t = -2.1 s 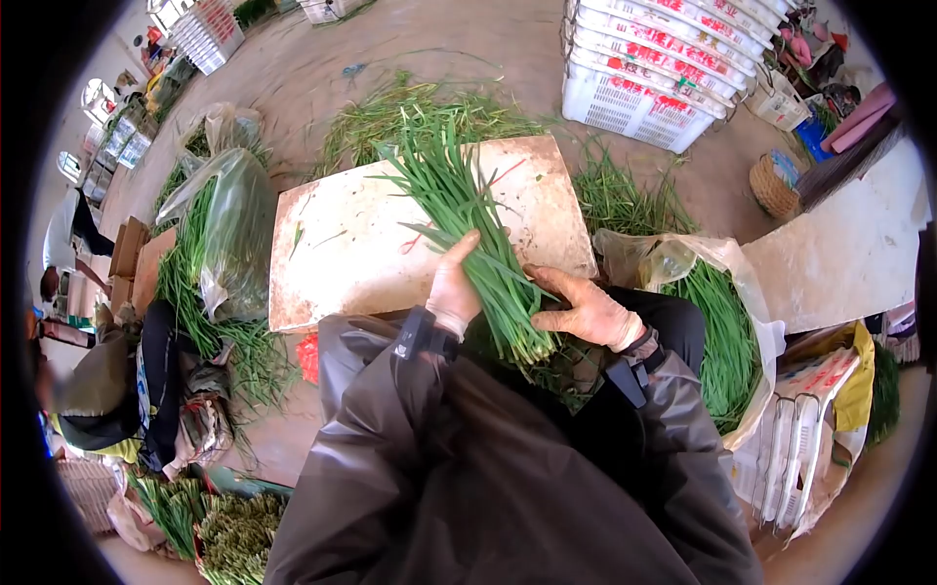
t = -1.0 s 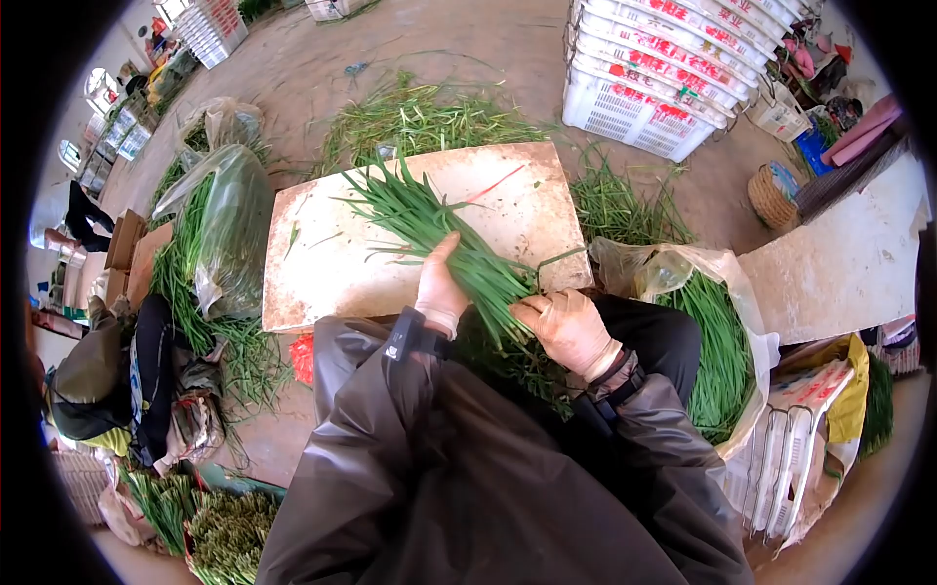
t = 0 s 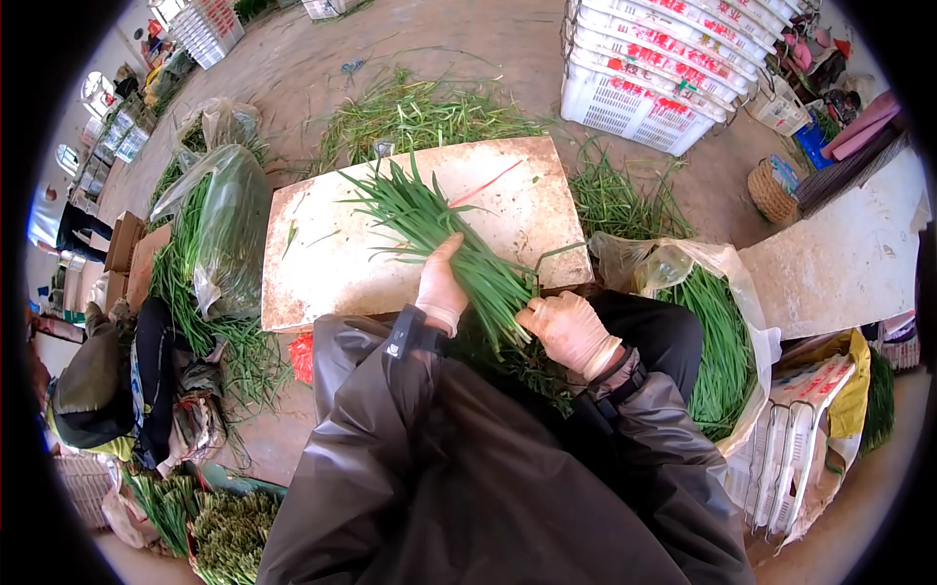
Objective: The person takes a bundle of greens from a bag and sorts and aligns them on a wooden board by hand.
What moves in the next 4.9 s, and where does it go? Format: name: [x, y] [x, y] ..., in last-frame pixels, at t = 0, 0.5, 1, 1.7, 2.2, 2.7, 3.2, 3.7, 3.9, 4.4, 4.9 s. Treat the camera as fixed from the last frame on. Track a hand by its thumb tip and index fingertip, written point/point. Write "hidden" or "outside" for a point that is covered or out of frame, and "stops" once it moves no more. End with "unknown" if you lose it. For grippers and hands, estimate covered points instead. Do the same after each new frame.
bunch of green chives: [452, 249] [455, 250] [451, 248] [456, 247] [449, 246] [473, 248] [486, 254] [470, 253] [453, 250] stops
left hand: [456, 234]/[468, 230] [457, 230]/[471, 228] [453, 227]/[469, 225] [464, 233]/[474, 229] [454, 228]/[468, 226] [469, 238]/[485, 231] [484, 245]/[507, 240] [469, 250]/[486, 233] [447, 238]/[462, 220] [434, 230]/[447, 214] [439, 231]/[448, 218]
right hand: [538, 326]/[532, 323] [572, 328]/[566, 320] [539, 335]/[547, 328] [531, 304]/[545, 305] [549, 286]/[552, 285] [551, 276]/[531, 288] [528, 292]/[525, 275] [541, 284]/[543, 274] [546, 305]/[554, 300] [518, 351]/[537, 342] [527, 333]/[536, 321]

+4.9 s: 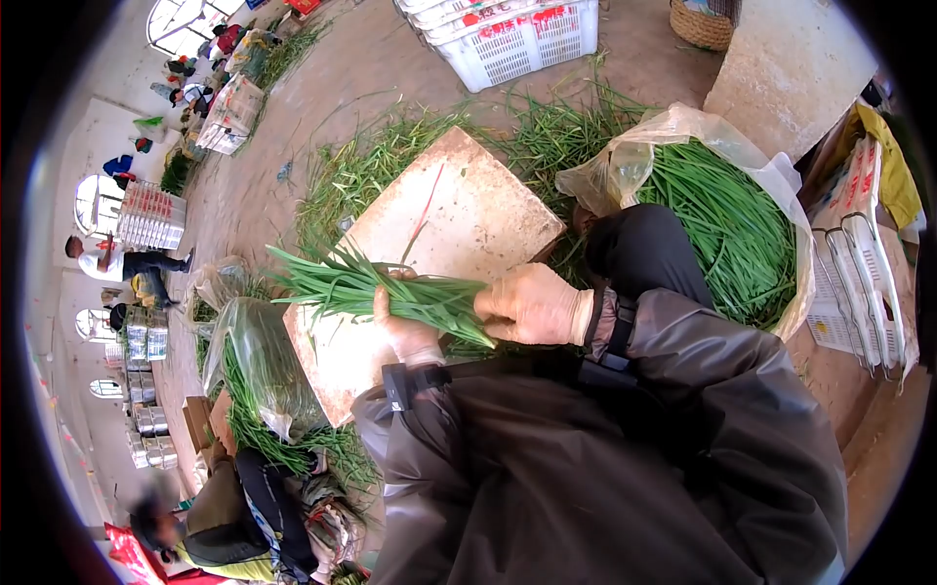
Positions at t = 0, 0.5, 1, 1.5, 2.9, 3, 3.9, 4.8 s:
left hand: [381, 287]/[384, 270] [391, 286]/[400, 271] [396, 281]/[400, 267] [401, 278]/[409, 269] [390, 282]/[403, 270] [393, 281]/[406, 268] [384, 284]/[403, 270] [370, 292]/[383, 277]
right hand: [489, 330]/[490, 315] [484, 319]/[484, 300] [478, 318]/[480, 296] [483, 259]/[486, 255] [487, 317]/[493, 306] [484, 317]/[491, 305] [524, 305]/[523, 301] [531, 301]/[539, 296]

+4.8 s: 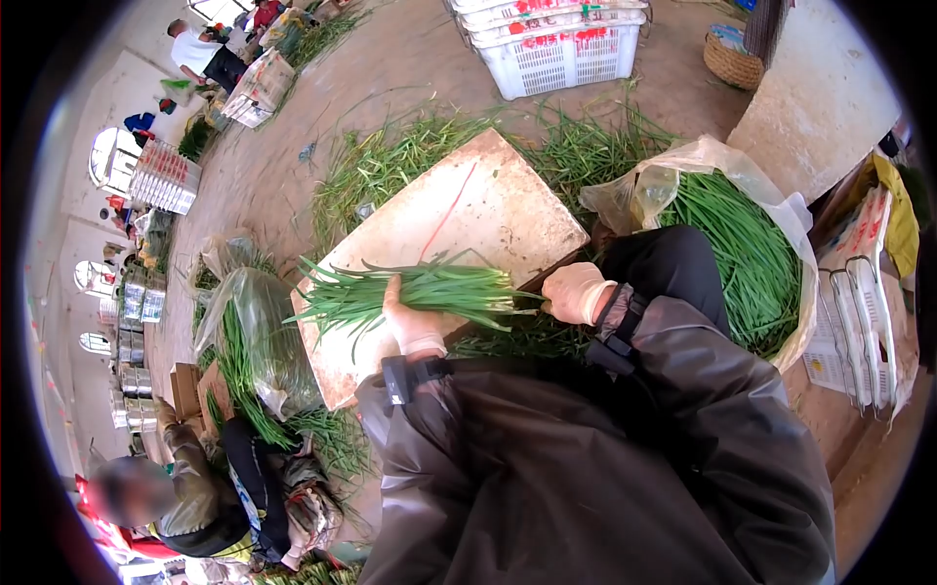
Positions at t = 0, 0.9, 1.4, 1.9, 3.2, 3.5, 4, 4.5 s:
bunch of green chives: [407, 292] [387, 295] [380, 299] [386, 299] [433, 273] [460, 276] [493, 268] [500, 263]
left hand: [395, 275]/[409, 262] [361, 287]/[375, 269] [351, 293]/[366, 273] [359, 288]/[374, 270] [448, 266]/[445, 257] [450, 257]/[464, 249] [441, 251]/[461, 251] [459, 295]/[472, 300]
right hand: [552, 304]/[559, 301] [592, 326]/[589, 323] [544, 324]/[531, 288] [558, 309]/[559, 307] [492, 330]/[479, 305] [514, 345]/[492, 329] [498, 320]/[481, 311] [518, 307]/[500, 306]

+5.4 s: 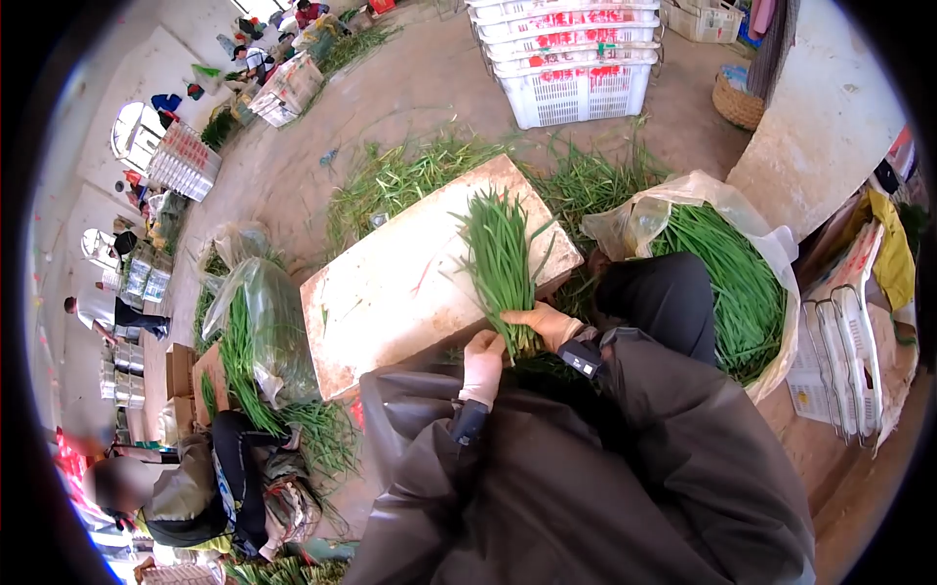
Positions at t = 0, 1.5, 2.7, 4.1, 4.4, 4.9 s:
bunch of green chives: [502, 271] [484, 295] [487, 289] stops
left hand: [502, 333]/[507, 335] [489, 309]/[508, 304] [503, 307]/[517, 300] [519, 311]/[517, 300] stops
right hand: [502, 311]/[496, 308] [516, 314]/[517, 314] [521, 301]/[532, 298] [550, 310]/[557, 308] [538, 356]/[520, 343] [547, 375]/[544, 369]

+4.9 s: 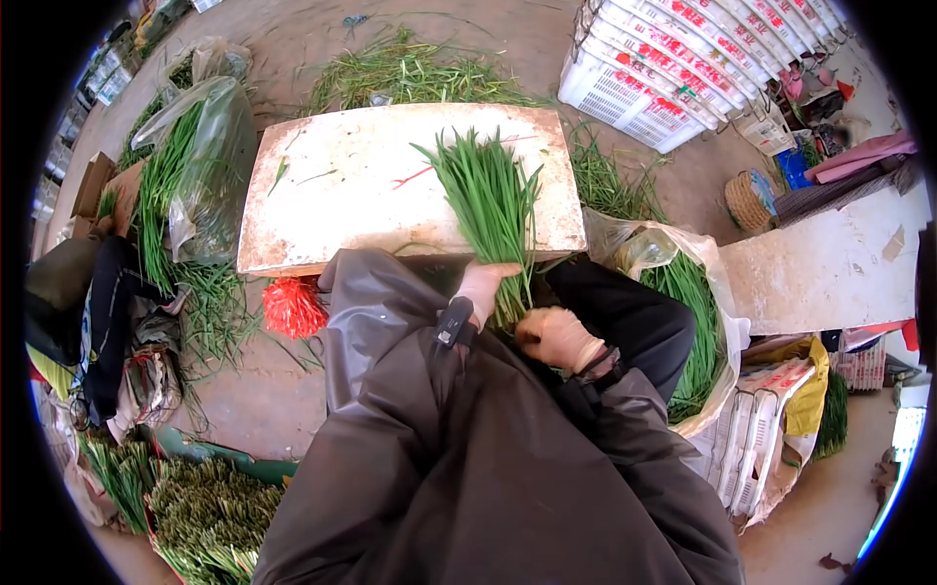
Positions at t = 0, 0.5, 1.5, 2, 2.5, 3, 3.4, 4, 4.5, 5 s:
bunch of green chives: [492, 224] [492, 223] [496, 222] [497, 219] [533, 209] [523, 203] [492, 207] [499, 202] stops
left hand: [516, 265]/[515, 254] [514, 264]/[516, 253] [516, 264]/[513, 254] [517, 266]/[518, 256] [544, 259]/[544, 250] [513, 219]/[530, 231] [503, 219]/[519, 221] [515, 234]/[537, 224] [510, 231]/[526, 222] [505, 228]/[529, 212]
right hand: [526, 345]/[524, 337] [521, 320]/[526, 329] [504, 314]/[504, 299] [522, 272]/[522, 257] [524, 275]/[517, 256] [532, 260]/[511, 246] [521, 251]/[524, 243] [536, 250]/[538, 248] [535, 263]/[541, 258] [534, 258]/[534, 263]

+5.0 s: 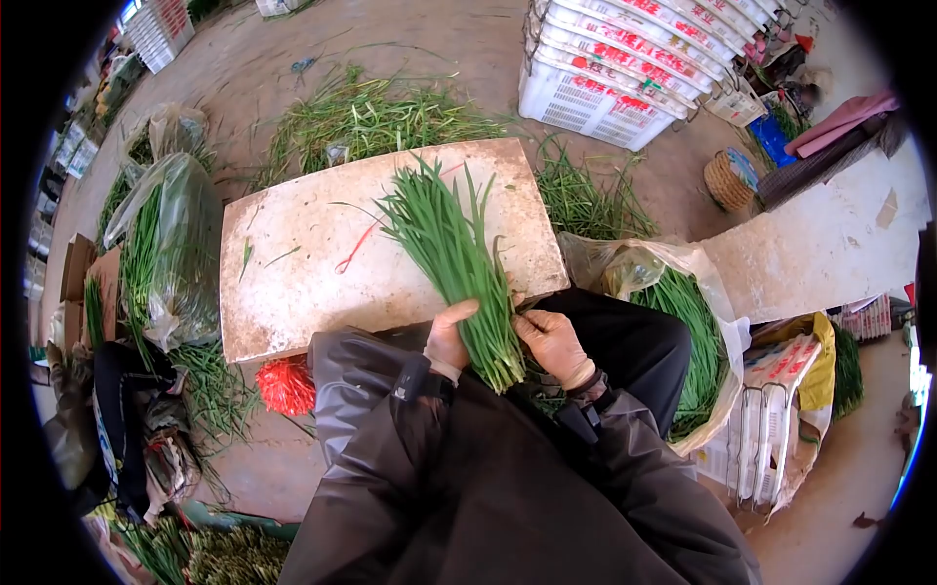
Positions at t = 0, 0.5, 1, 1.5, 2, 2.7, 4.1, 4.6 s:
bunch of green chives: [460, 269] [459, 264] [440, 259] [428, 245] [454, 257] [466, 274] [413, 266] [428, 262]
left hand: [475, 303]/[500, 274] [484, 308]/[502, 286] [476, 304]/[490, 288] [478, 295]/[474, 276] [469, 278]/[482, 275] [481, 284]/[488, 277] [446, 281]/[451, 269] [459, 285]/[464, 268]
right hand: [512, 321]/[514, 324] [513, 318]/[516, 315] [525, 319]/[528, 319] [525, 322]/[529, 319] [469, 345]/[466, 315] [503, 317]/[480, 325] [554, 399]/[549, 385] [499, 343]/[513, 327]

